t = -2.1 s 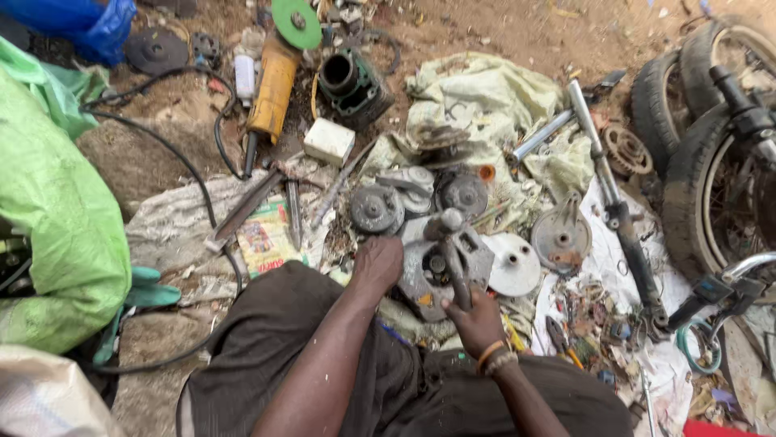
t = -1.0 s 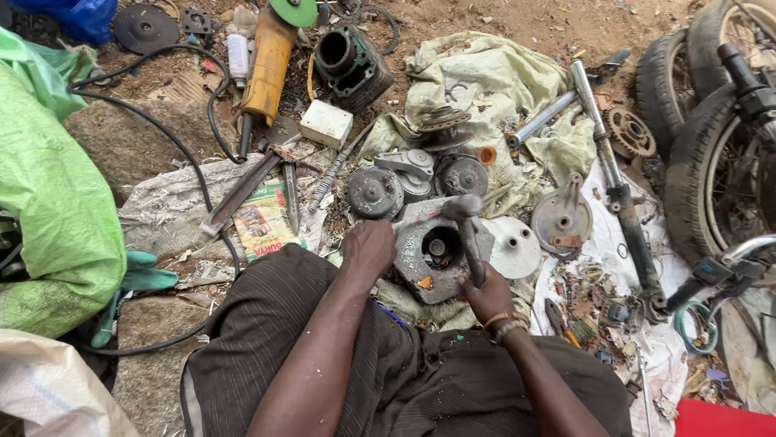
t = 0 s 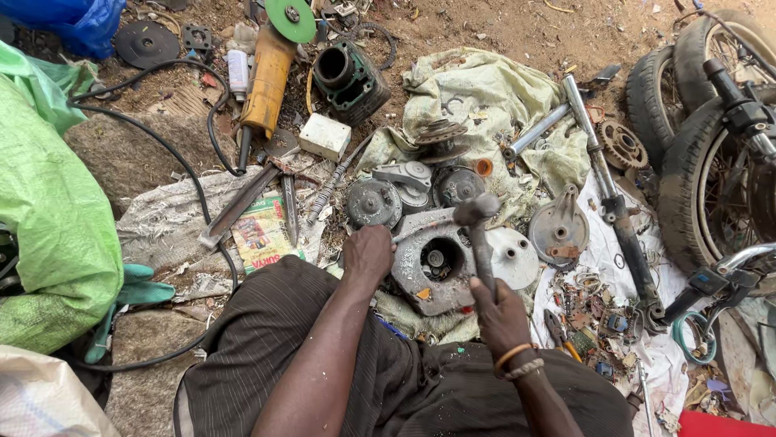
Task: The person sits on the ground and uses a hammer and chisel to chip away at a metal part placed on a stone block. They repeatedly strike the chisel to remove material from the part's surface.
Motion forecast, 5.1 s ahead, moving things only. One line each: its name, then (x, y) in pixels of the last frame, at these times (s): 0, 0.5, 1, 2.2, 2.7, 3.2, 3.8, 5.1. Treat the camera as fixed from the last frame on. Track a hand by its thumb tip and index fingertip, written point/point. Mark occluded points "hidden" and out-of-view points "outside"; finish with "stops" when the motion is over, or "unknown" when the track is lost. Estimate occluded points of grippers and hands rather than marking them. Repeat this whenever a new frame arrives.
steel hammer with metal handle: (480, 243) (467, 242) (452, 227) (500, 228) (470, 266) (464, 303) (528, 256) (470, 263)
left hand: (376, 234)/(377, 244) (394, 233)/(377, 247) (379, 237)/(381, 245) (380, 232)/(377, 243) (392, 240)/(383, 248) (389, 232)/(390, 232) (382, 239)/(382, 246) (382, 234)/(385, 241)
right hand: (475, 273)/(476, 292) (461, 275)/(465, 295) (447, 270)/(452, 294) (497, 268)/(496, 293) (468, 301)/(467, 323) (467, 333)/(465, 359) (498, 296)/(491, 305) (468, 281)/(466, 308)

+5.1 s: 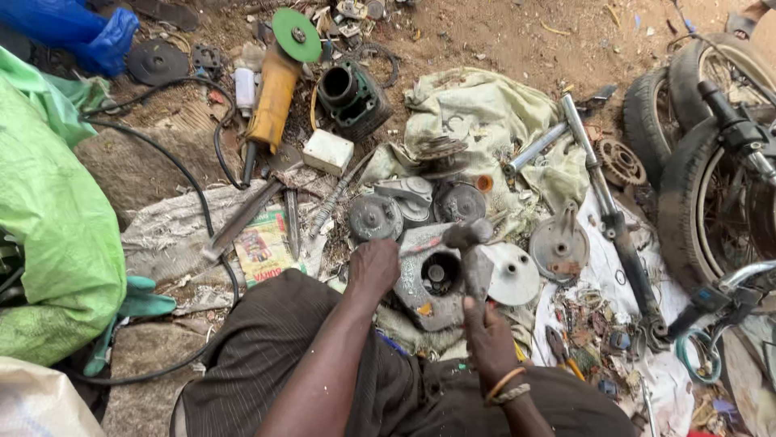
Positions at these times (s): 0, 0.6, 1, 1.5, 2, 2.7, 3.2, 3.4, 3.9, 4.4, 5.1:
steel hammer with metal handle: (470, 267) (462, 257) (496, 258) (486, 240) (497, 239) (466, 250) (473, 336) (464, 325) stops
short bent grey and reddish cable piece: (423, 245) (423, 215) (426, 228) (425, 227) (423, 224) (420, 226) (434, 224) (458, 231) (478, 199) (483, 198) (479, 207)
left hand: (383, 238)/(385, 245) (387, 240)/(388, 248) (384, 237)/(385, 242) (387, 237)/(386, 246) (379, 239)/(380, 249) (386, 236)/(376, 247) (407, 239)/(404, 230) (420, 240)/(419, 231) (388, 189)/(365, 165) (382, 177)/(362, 163) (370, 169)/(356, 164)
right hand: (469, 285)/(466, 311) (465, 304)/(468, 330) (490, 304)/(485, 327) (483, 292)/(482, 315) (489, 289)/(491, 316) (463, 285)/(460, 304) (483, 332)/(499, 325) (500, 255)/(521, 232) (513, 217)/(518, 206) (519, 219)/(523, 207) (519, 225)/(523, 219)

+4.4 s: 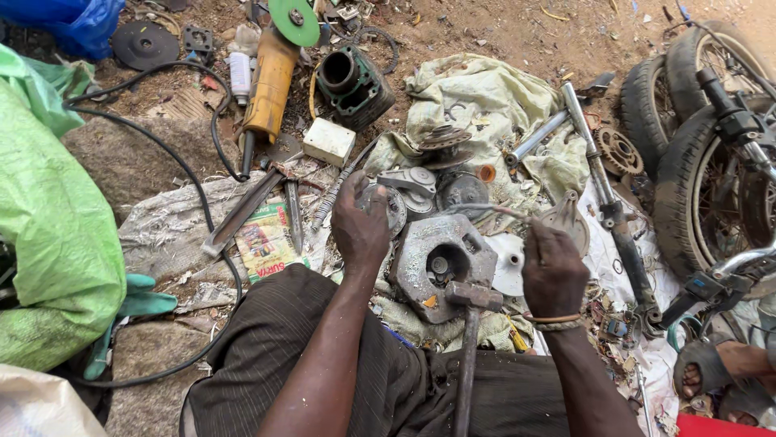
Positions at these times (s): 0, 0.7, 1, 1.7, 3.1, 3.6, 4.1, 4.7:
short bent grey and reddish cable piece: (491, 208) (485, 217) (492, 216) (474, 228) (414, 226) (407, 214) (283, 159) (296, 159)
left hand: (387, 185)/(367, 170) (376, 176)/(361, 170) (374, 174)/(359, 170) (375, 178)/(361, 174) (405, 195)/(411, 204) (407, 191)/(414, 195) (289, 151)/(298, 146) (289, 144)/(302, 143)
right hand: (527, 230)/(532, 218) (527, 236)/(531, 230) (541, 233)/(539, 233) (514, 253)/(517, 259) (460, 254)/(457, 246) (444, 254)/(434, 260) (413, 171)/(411, 163) (384, 148)/(387, 126)

